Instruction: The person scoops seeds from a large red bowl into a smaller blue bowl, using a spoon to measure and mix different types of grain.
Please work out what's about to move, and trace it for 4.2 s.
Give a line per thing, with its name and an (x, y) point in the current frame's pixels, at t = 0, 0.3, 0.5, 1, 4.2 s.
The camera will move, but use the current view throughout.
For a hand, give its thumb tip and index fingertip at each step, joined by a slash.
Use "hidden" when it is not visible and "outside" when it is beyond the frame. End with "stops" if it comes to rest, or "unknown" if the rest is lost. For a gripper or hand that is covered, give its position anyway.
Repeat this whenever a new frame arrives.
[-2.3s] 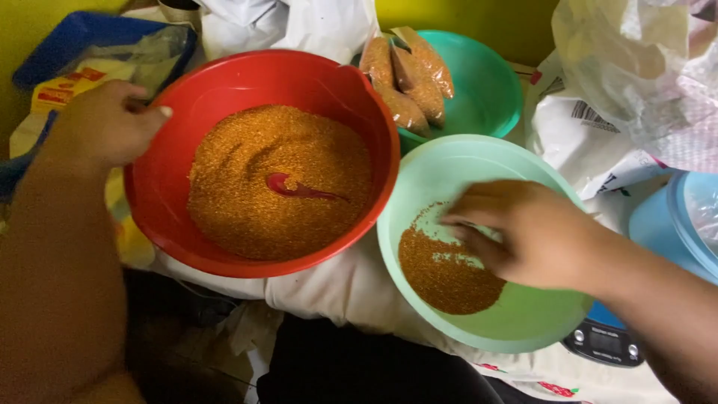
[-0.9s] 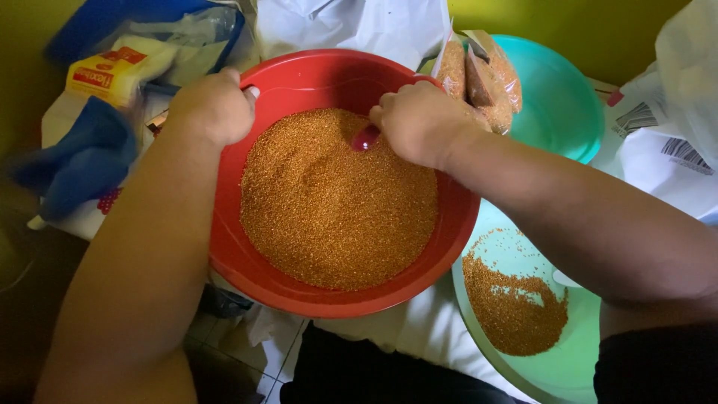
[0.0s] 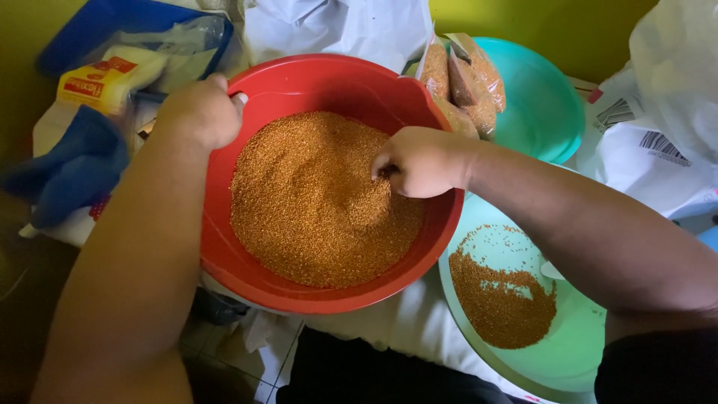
small red spoon: (379, 191) (385, 189) (398, 192) (521, 230) (525, 301)
large red bowl: (329, 183) (329, 183) (327, 184) (317, 183) (309, 170)
light blue plastic tub: (709, 238) (709, 238) (709, 238) (709, 238) outside
left hand: (241, 91)/(222, 100) (242, 91)/(222, 100) (243, 91)/(223, 99) (246, 93)/(225, 99) outside
right hand: (396, 178)/(374, 178) (408, 169)/(382, 174) (423, 172)/(398, 179) (550, 216)/(521, 221) outside

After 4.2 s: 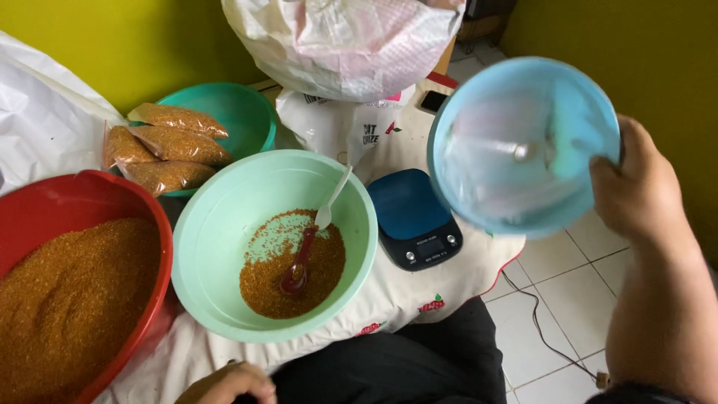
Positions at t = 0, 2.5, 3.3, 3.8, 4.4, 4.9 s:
small red spoon: (300, 265) (300, 265) (304, 263) (282, 226) (112, 248) (71, 243)
large red bowl: (62, 290) (62, 290) (62, 290) (76, 301) stops
light blue plastic tub: (523, 147) (454, 124) (390, 135) stops
left hand: outside/(270, 390) (107, 317)/(106, 287) outside (17, 357)/(8, 323) (0, 360)/outside outside
right hand: (605, 164)/(598, 130) (478, 119)/(489, 131) (316, 250)/(319, 254) (304, 201)/(281, 223) (100, 252)/(123, 248) (66, 232)/(69, 247)

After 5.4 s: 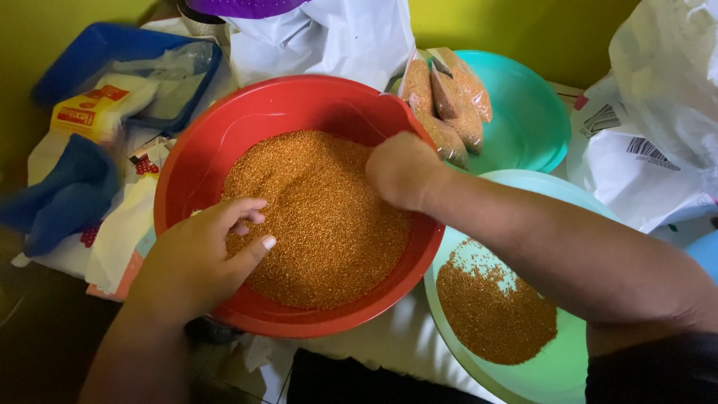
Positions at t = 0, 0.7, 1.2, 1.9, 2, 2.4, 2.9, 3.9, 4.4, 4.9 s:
small red spoon: (369, 195) (369, 215) (360, 197) (363, 218) (364, 221) (364, 179) (362, 189) (359, 210) (362, 177) (342, 157)
right hand: (388, 174)/(398, 187) (390, 205)/(396, 208) (380, 186)/(365, 181) (386, 221)/(380, 219) (378, 219)/(366, 218) (407, 173)/(376, 162) (379, 225)/(380, 228) (370, 198)/(373, 192) (397, 170)/(379, 165) (387, 215)/(389, 221)

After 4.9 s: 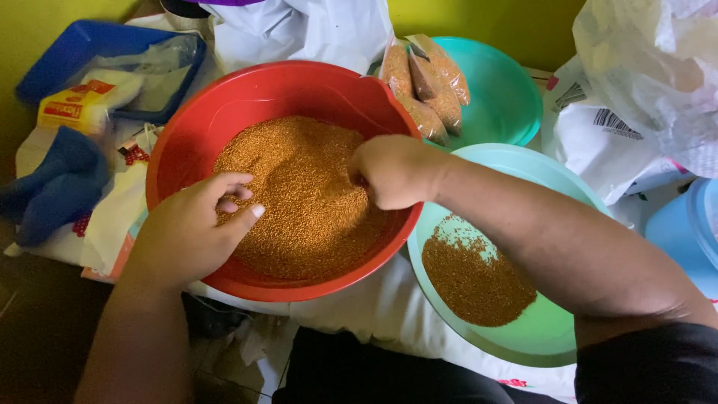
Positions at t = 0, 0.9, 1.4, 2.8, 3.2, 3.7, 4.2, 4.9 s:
small red spoon: (326, 134) (300, 112) (298, 165) hidden (330, 129) (320, 129) (308, 129) (306, 169)
left hand: (255, 210)/(249, 178) (225, 190)/(233, 172) (222, 190)/(221, 169) (245, 200)/(234, 172) (244, 200)/(232, 171) (243, 198)/(236, 171) (246, 201)/(237, 173) (248, 202)/(239, 174)
right hand: (370, 188)/(372, 193) (324, 106)/(324, 109) (313, 148)/(297, 156) (373, 175)/(383, 182) (351, 120)/(356, 123) (356, 206)/(370, 211) (339, 129)/(323, 120) (340, 165)/(326, 177)

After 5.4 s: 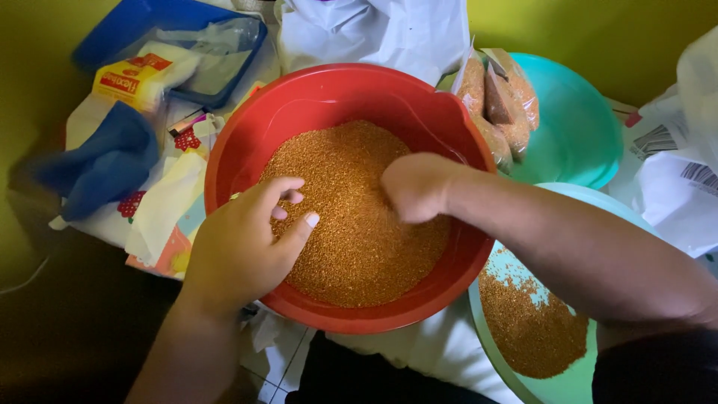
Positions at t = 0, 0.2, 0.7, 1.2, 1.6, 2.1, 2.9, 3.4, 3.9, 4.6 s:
small red spoon: (371, 195) (372, 198) (378, 195) (383, 192) hidden hidden hidden (358, 158) hidden hidden
left hand: (311, 219)/(302, 186) (303, 215)/(300, 186) (269, 199)/(267, 158) (276, 202)/(278, 167) (280, 203)/(283, 172) (284, 202)/(285, 173) (290, 209)/(289, 176) (292, 206)/(284, 175) (307, 209)/(280, 169) (303, 205)/(278, 167)
right hand: (408, 207)/(420, 220) (402, 195)/(355, 199) (336, 170)/(314, 176) (424, 150)/(381, 168) (417, 156)/(424, 164) (398, 213)/(382, 230) (415, 228)/(427, 239) (402, 151)/(376, 156) (402, 207)/(395, 217) (416, 211)/(404, 223)

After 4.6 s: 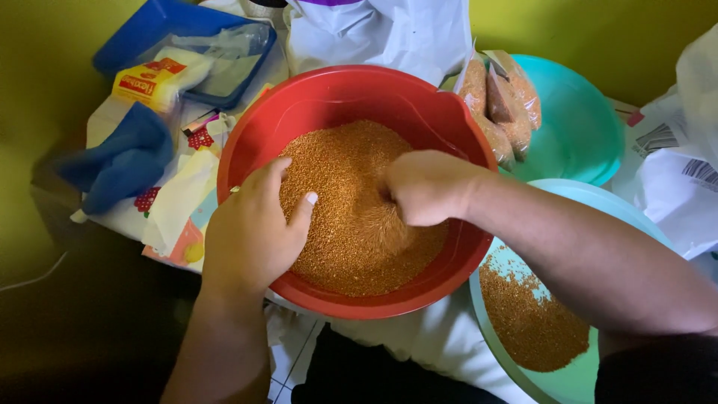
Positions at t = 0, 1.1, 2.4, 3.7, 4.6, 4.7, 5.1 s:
small red spoon: hidden (385, 140) hidden (420, 186) (461, 187) (479, 210) (592, 260)
left hand: (311, 196)/(287, 161) (302, 199)/(292, 166) (301, 196)/(291, 167) (308, 203)/(298, 176) (302, 183)/(289, 165) (297, 183)/(288, 167) (307, 186)/(298, 167)
right hand: (419, 203)/(407, 215) (418, 136)/(411, 127) (394, 174)/(361, 182) (469, 181)/(462, 184) (512, 195)/(504, 205) (535, 217)/(527, 225) (655, 294)/(617, 268)

